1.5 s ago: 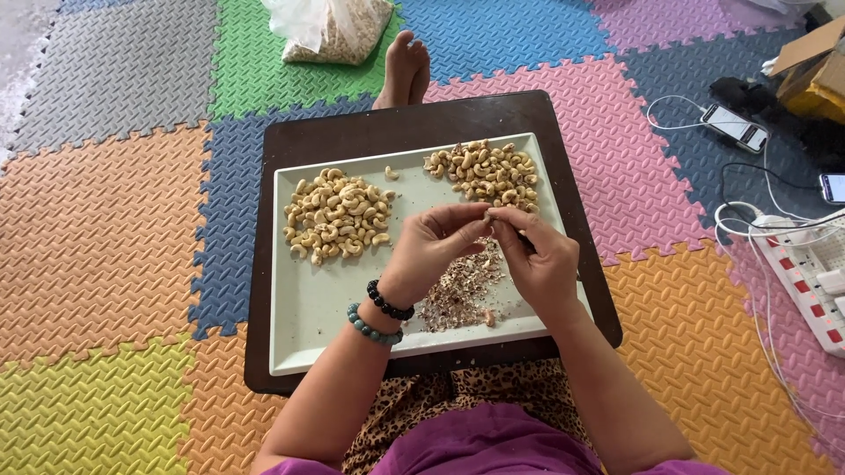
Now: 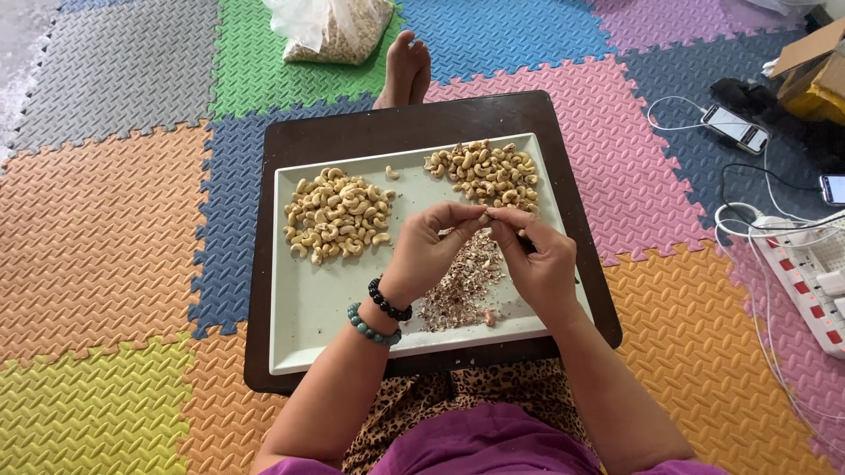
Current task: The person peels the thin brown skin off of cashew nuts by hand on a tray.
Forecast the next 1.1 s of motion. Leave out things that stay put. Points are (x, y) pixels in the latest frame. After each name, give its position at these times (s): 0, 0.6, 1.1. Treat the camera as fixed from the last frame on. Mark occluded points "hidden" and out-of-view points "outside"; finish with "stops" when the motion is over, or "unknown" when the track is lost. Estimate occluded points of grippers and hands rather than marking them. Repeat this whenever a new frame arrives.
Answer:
cashew nut: (485, 218) (494, 196) (486, 212)

